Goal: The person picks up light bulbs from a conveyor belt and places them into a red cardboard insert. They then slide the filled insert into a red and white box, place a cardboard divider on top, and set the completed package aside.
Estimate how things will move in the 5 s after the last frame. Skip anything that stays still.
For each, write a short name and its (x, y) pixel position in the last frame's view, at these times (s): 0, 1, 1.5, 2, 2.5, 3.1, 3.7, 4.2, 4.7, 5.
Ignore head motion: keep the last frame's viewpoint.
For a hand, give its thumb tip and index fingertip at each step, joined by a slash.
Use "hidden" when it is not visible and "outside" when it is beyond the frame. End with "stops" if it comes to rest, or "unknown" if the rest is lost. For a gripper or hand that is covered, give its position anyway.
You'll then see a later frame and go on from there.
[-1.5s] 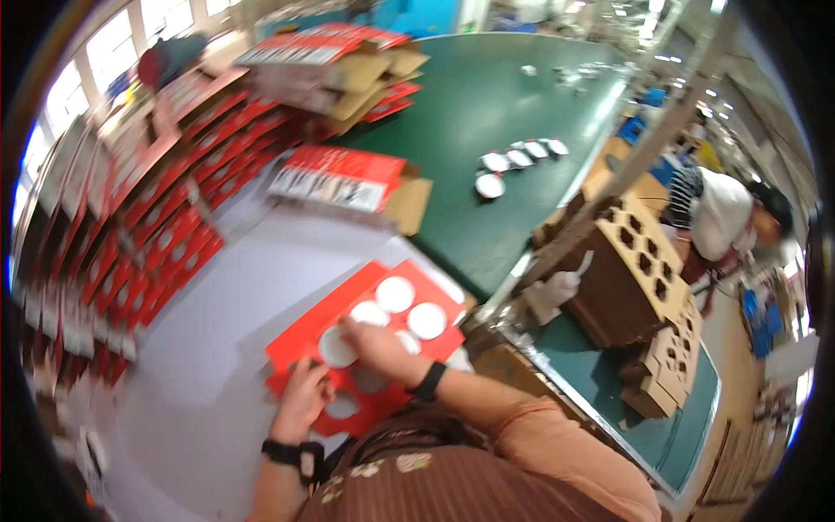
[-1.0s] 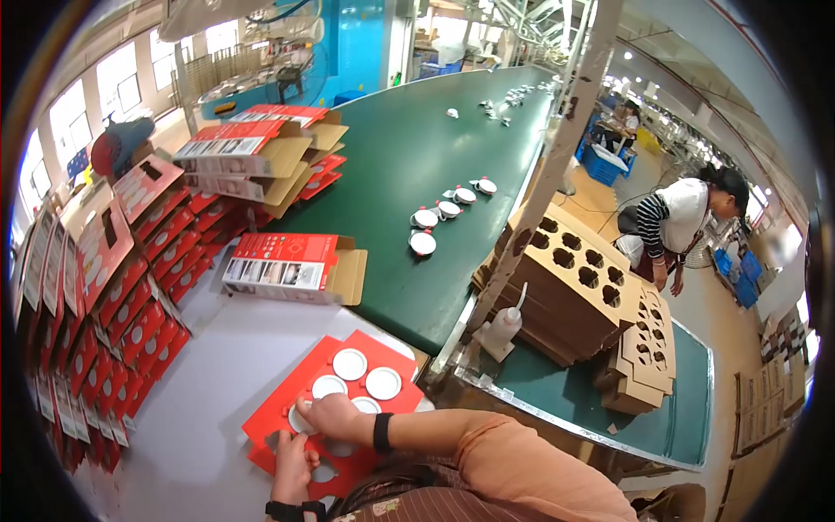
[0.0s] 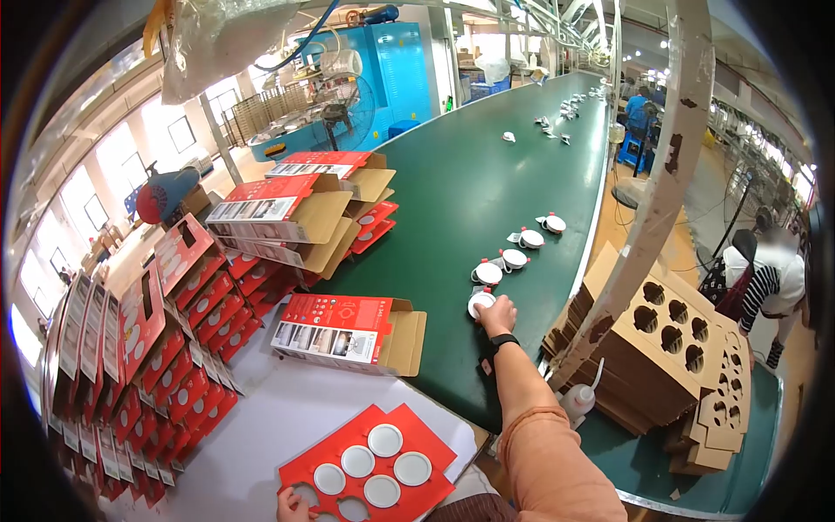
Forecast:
red cardboard insert: (367, 475) (335, 510) (335, 510) (338, 496) (362, 483) (370, 482) (353, 486) (358, 484) (359, 481) (361, 476)
round white light bulb: (481, 305) outside outside (381, 516) (355, 509) (364, 508) (355, 509) stops
left hand: (302, 499)/(290, 486) outside/(368, 513) outside/(380, 520) outside/(332, 506) (330, 519)/(327, 518) outside/(342, 511) (357, 521)/(351, 510) stops
right hand: (480, 308)/(500, 302) outside/(368, 520) (380, 506)/(374, 510) (395, 505)/(394, 491) (364, 503)/(362, 484) (371, 506)/(375, 503) (367, 497)/(367, 489) (382, 511)/(368, 494) outside/(370, 504) outside/(375, 511)

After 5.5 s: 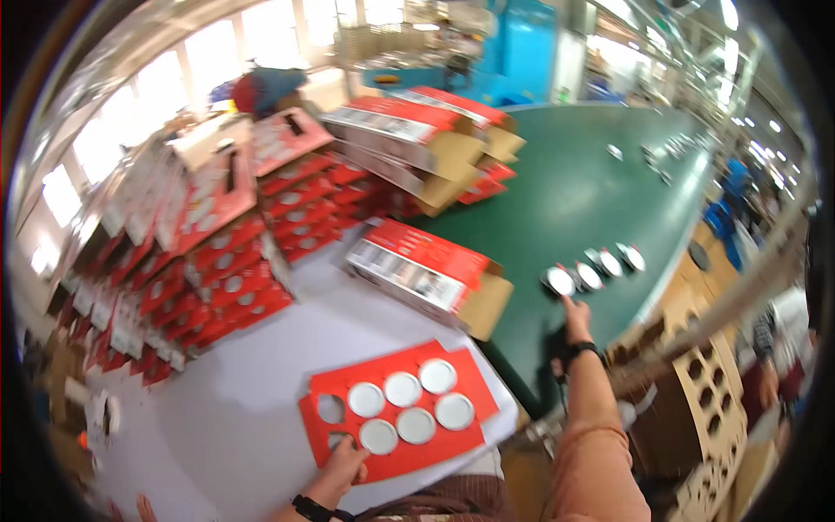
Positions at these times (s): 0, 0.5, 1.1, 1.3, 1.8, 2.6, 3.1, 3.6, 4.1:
red cardboard insert: (395, 412) (392, 412) (386, 423) (386, 423) (386, 423) (392, 405) (401, 433) (399, 438) (398, 442)
round white light bulb: (560, 281) (545, 283) (430, 476) (415, 497) (428, 505) (402, 453) (368, 449) (355, 449) (355, 459)
left hand: (368, 451)/(361, 440) (366, 456)/(349, 440) (428, 476)/(426, 445) (417, 493)/(420, 469) (426, 499)/(430, 461) (312, 394)/(292, 380) (329, 439)/(340, 427) (334, 446)/(344, 433) (337, 451)/(349, 440)
right hand: (562, 295)/(572, 302) (548, 287)/(560, 285) (440, 472)/(455, 459) (437, 500)/(443, 483) (427, 477)/(427, 476) (419, 448)/(421, 439) (385, 441)/(390, 439) (367, 443)/(377, 438) (370, 451)/(376, 450)

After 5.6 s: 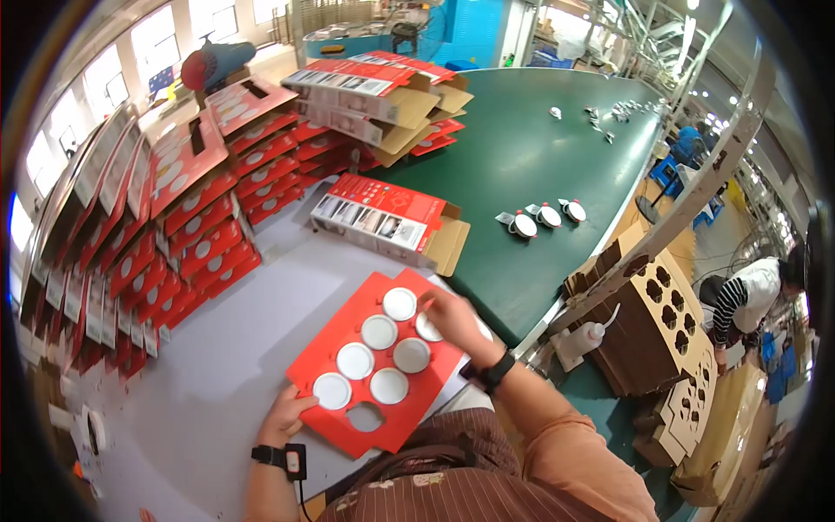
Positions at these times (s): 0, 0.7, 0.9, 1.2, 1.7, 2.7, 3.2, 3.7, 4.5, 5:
red cardboard insert: (373, 364) (358, 359) (359, 356) (353, 352) (365, 350) (365, 350) (365, 350) (365, 350) (372, 355) (374, 355)
round white light bulb: (524, 224) (516, 229) (506, 238) (490, 270) (401, 398) (409, 423) (394, 407) (395, 395) (352, 401) (357, 403)
left hand: (318, 400)/(319, 376) (293, 384)/(292, 373) (298, 383)/(299, 370) (277, 377)/(274, 366) (387, 407)/(384, 377) (389, 424)/(391, 395) (390, 414)/(381, 383) (286, 410)/(278, 408) (331, 410)/(334, 396) (342, 416)/(341, 392)
right hand: (423, 309)/(424, 300) (513, 228)/(529, 233) (504, 236)/(517, 239) (491, 273)/(498, 264) (411, 412)/(413, 385) (419, 402)/(407, 404) (409, 421)/(405, 397) (401, 390)/(400, 378) (358, 392)/(362, 380) (364, 391)/(365, 384)

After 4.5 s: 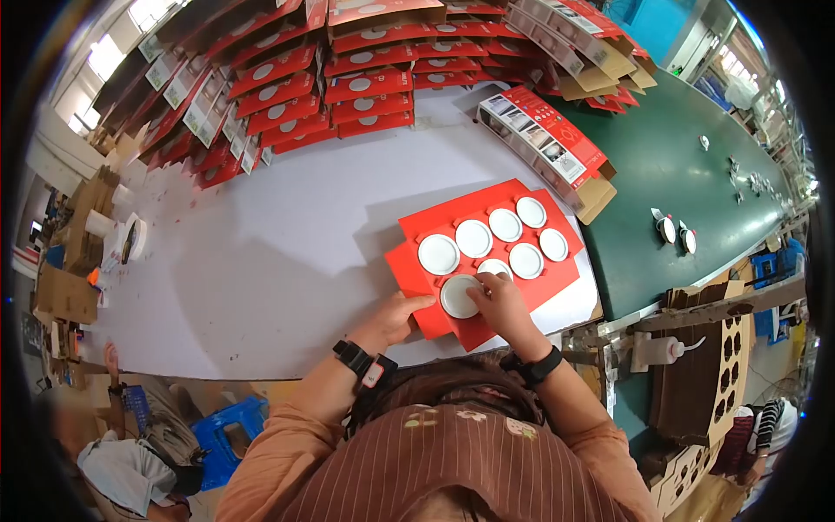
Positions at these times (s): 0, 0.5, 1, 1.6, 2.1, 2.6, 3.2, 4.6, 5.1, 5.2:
red cardboard insert: (487, 261) (489, 262) (494, 262) (492, 266) (479, 263) (469, 272) (471, 278) (462, 300) stops
red and white box: (544, 145) (544, 145) (544, 145) (544, 145) (544, 145) (544, 145) (544, 145) (545, 141) (590, 163) (600, 181)
round white light bulb: (474, 239) (474, 239) (474, 239) (485, 254) (463, 267) (452, 298) (458, 305) (446, 320) stops
round white light bulb: (493, 271) (493, 271) (493, 271) (509, 288) (500, 292) (500, 303) (503, 314) (492, 324) stops
round white light bulb: (438, 254) (438, 254) (438, 254) (447, 276) (436, 303) (444, 339) hidden (439, 364) stops
round white light bulb: (461, 296) (460, 301) (471, 304) (475, 311) (473, 329) (491, 345) (492, 354) (487, 367) stops
left hand: (432, 297)/(439, 285) (441, 308)/(447, 283) (448, 309)/(455, 294) (443, 228)/(425, 205) (493, 227)/(478, 226) (474, 231)/(485, 225) (471, 207)/(457, 181) (456, 231)/(446, 221) stops
right hand: (472, 290)/(478, 280) (472, 292)/(477, 285) (488, 316)/(488, 308) (568, 278)/(580, 273) (539, 240)/(555, 241) (497, 242)/(492, 224) (535, 219)/(525, 225) (567, 204)/(578, 198) (639, 230)/(630, 229) (647, 249)/(634, 242)

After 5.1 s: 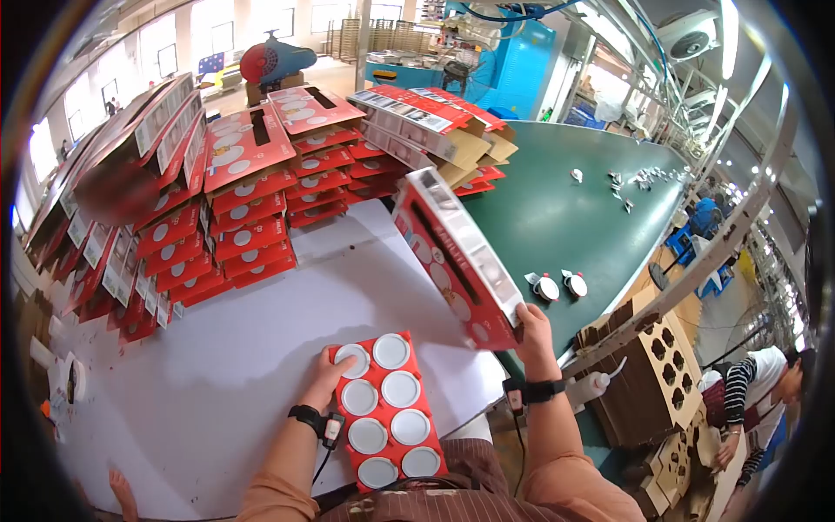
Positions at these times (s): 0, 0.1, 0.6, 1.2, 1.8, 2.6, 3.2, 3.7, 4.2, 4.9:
red cardboard insert: (385, 412) (384, 411) (384, 415) (395, 414) (411, 412) (425, 412) (426, 404) stops
red and white box: (459, 260) (473, 272) (468, 300) (467, 280) (434, 287) (433, 285) (435, 282) (432, 286) (426, 292) (419, 301)
round white light bulb: (367, 436) (368, 434) (368, 440) (376, 437) (389, 433) (402, 431) (402, 421) stops
round white light bulb: (410, 427) (410, 426) (410, 426) (420, 430) (431, 431) (445, 432) (444, 424) stops
round white light bulb: (377, 472) (378, 472) (382, 477) (386, 475) (391, 471) (401, 470) (398, 459) stops
round white light bulb: (420, 463) (420, 461) (425, 462) (430, 466) (435, 468) (445, 469) (442, 461) stops
left hand: (352, 358)/(344, 348) (354, 358)/(343, 348) (346, 365)/(337, 357) (366, 357)/(354, 347) (389, 351)/(372, 335) (400, 347)/(393, 329) (396, 331)/(379, 322) (390, 335)/(386, 344) (388, 347)/(382, 356) (381, 355)/(377, 367)
right hand: (520, 302)/(511, 305) (533, 315)/(520, 313) (502, 361)/(515, 329) (461, 305)/(462, 306) (444, 329)/(447, 326) (456, 354)/(458, 353) (465, 336)/(473, 325) (474, 334)/(469, 347) (471, 336)/(467, 349) (470, 346)/(474, 349)

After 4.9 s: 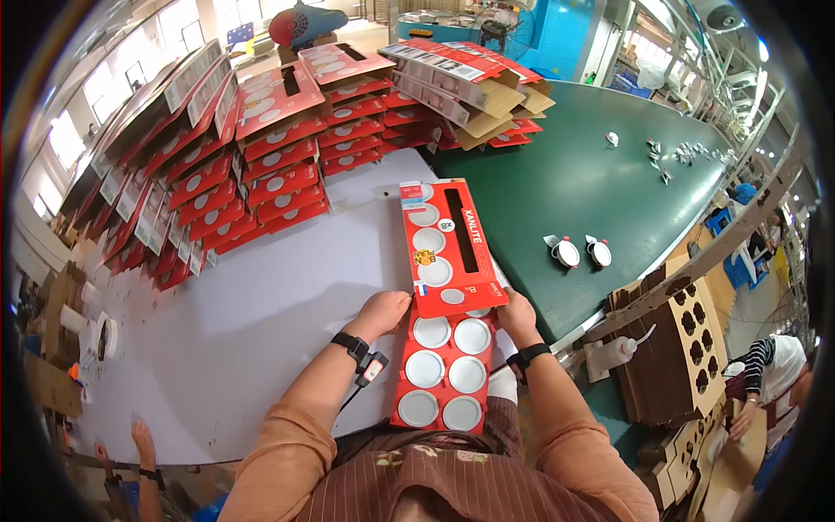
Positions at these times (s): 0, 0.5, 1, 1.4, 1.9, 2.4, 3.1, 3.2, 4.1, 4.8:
red cardboard insert: (447, 352) (442, 357) (439, 353) (439, 351) (436, 352) (432, 333) (427, 321) (428, 320) (428, 315) (411, 350)
red and white box: (447, 245) (444, 266) (439, 269) (437, 270) (435, 272) (434, 257) (433, 245) (432, 247) (437, 260) (425, 314)
round white light bulb: (424, 368) (418, 373) (416, 370) (417, 368) (417, 369) (410, 349) (403, 334) (402, 333) (405, 319) hidden
round white light bulb: (467, 375) (461, 376) (461, 370) (461, 369) (458, 369) (451, 353) (444, 340) (444, 339) (443, 330) hidden
round white light bulb: (417, 407) (416, 413) (416, 409) (415, 408) (416, 409) (409, 388) (396, 371) (396, 370) (393, 351) (360, 365)
round white light bulb: (462, 414) (460, 414) (461, 410) (460, 409) (459, 410) (449, 392) (439, 378) (438, 378) (432, 366) (394, 392)
left hand: (406, 297)/(402, 310) (392, 316)/(386, 325) (394, 342)/(390, 350) (408, 348)/(399, 350) (412, 391)/(387, 383) (406, 372)/(390, 367) (384, 395)/(392, 395) (383, 393)/(391, 392) (375, 371)/(382, 366) (343, 368)/(349, 360)
right hand: (497, 295)/(501, 299) (487, 327)/(491, 333) (486, 329)/(478, 332) (475, 336)/(481, 338) (463, 379)/(487, 351) (456, 368)/(478, 348) (456, 327)/(448, 316) (457, 313)/(450, 298) (458, 326)/(453, 323) (434, 368)/(431, 362)

